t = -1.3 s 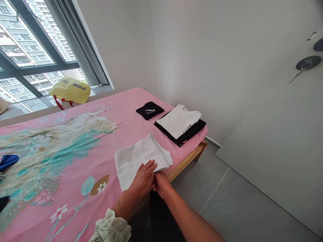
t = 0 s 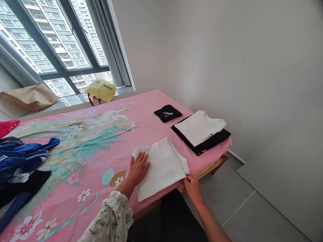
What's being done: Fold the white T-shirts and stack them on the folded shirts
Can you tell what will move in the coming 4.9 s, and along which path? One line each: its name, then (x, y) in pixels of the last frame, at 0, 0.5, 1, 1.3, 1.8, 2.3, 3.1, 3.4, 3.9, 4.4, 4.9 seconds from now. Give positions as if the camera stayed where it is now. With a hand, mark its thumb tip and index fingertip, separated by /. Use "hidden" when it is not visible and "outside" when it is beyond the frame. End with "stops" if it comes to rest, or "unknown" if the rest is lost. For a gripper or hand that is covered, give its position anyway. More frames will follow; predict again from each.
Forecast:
white T-shirt with black lettering: (159, 167) (154, 168) (152, 166) (152, 166) (152, 166) (155, 163) (160, 164) (160, 163) (159, 165) (146, 168) (121, 202)
left hand: (148, 163)/(148, 155) (134, 153)/(137, 147) (134, 154)/(135, 149) (146, 173)/(145, 160) (144, 158)/(137, 150) (176, 178)/(178, 162) (180, 172)/(181, 162) (178, 170)/(179, 159) (183, 175)/(180, 161) (164, 157)/(167, 148) (98, 187)/(105, 186)
right hand: (183, 176)/(184, 185) (158, 170)/(156, 168) (155, 169)/(154, 162) (151, 156)/(152, 149) (171, 155)/(174, 148) (185, 165)/(185, 166) (187, 165)/(185, 165) (186, 166)/(184, 165) (185, 166)/(183, 164) (173, 154)/(174, 147) (147, 169)/(149, 169)

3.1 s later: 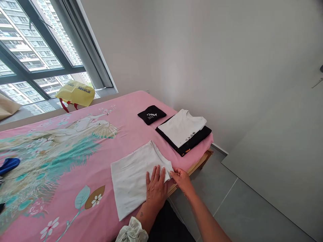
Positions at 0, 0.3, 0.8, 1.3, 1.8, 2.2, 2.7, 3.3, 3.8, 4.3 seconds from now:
white T-shirt with black lettering: (139, 177) (139, 176) (138, 179) (113, 193) (91, 235) (94, 233) (95, 225) (98, 219) (96, 221) (96, 221)
left hand: (163, 181)/(164, 168) (161, 179)/(162, 166) (167, 182)/(163, 168) (138, 173)/(143, 160) (64, 218)/(76, 215) (72, 227)/(72, 219) (73, 213)/(73, 198) (74, 194)/(76, 193) (72, 200)/(77, 202) (67, 203)/(74, 205)
right hand: (171, 171)/(170, 171) (170, 173)/(169, 171) (168, 173)/(167, 171) (153, 164)/(156, 154) (127, 183)/(131, 182) (121, 185)/(126, 184) (122, 176)/(124, 173) (125, 166)/(128, 166) stops

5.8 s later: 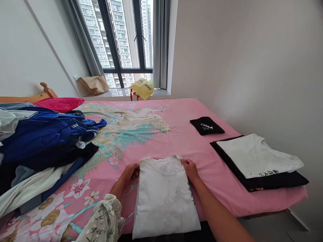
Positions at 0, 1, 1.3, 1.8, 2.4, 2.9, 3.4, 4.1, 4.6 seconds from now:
left hand: (139, 165)/(139, 170) (140, 175)/(139, 176) (141, 175)/(139, 178) (141, 177)/(137, 180) (140, 173)/(136, 179) (140, 172)/(137, 180) (140, 179)/(136, 186) (140, 185)/(135, 194) (139, 189)/(133, 200)
right hand: (182, 159)/(181, 163) (186, 170)/(188, 174) (186, 170)/(187, 174) (185, 171)/(186, 174) (185, 168)/(188, 174) (186, 169)/(188, 174) (187, 177)/(189, 182) (190, 179)/(192, 185) (190, 184)/(194, 190)

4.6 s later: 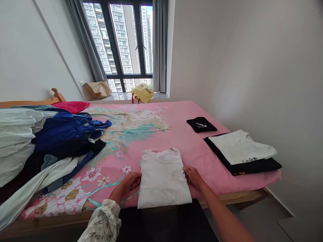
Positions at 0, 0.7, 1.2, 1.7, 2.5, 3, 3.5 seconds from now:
left hand: (143, 172)/(138, 181) (143, 179)/(137, 186) (142, 181)/(137, 189) (142, 188)/(135, 196) (142, 201)/(135, 209) (139, 206)/(133, 211) (140, 204)/(134, 212)
right hand: (184, 168)/(187, 174) (184, 172)/(187, 177) (185, 173)/(189, 179) (186, 176)/(189, 182) (187, 186)/(190, 193) (190, 194)/(194, 200) (190, 192)/(192, 199)

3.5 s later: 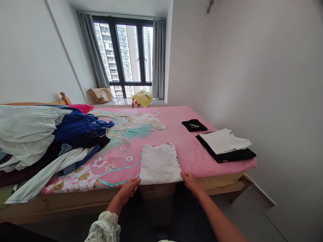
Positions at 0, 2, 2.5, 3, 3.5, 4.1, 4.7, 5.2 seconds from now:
left hand: (142, 178)/(137, 185) (144, 158)/(140, 163) (145, 154)/(141, 159) (146, 152)/(144, 153) (146, 149)/(146, 149) (144, 147)/(145, 149) stops
right hand: (181, 172)/(183, 178) (175, 155)/(176, 160) (174, 152)/(176, 156) (174, 149)/(174, 152) (173, 147)/(173, 149) (173, 146)/(174, 148) (150, 145)/(151, 147) (149, 145)/(151, 147)

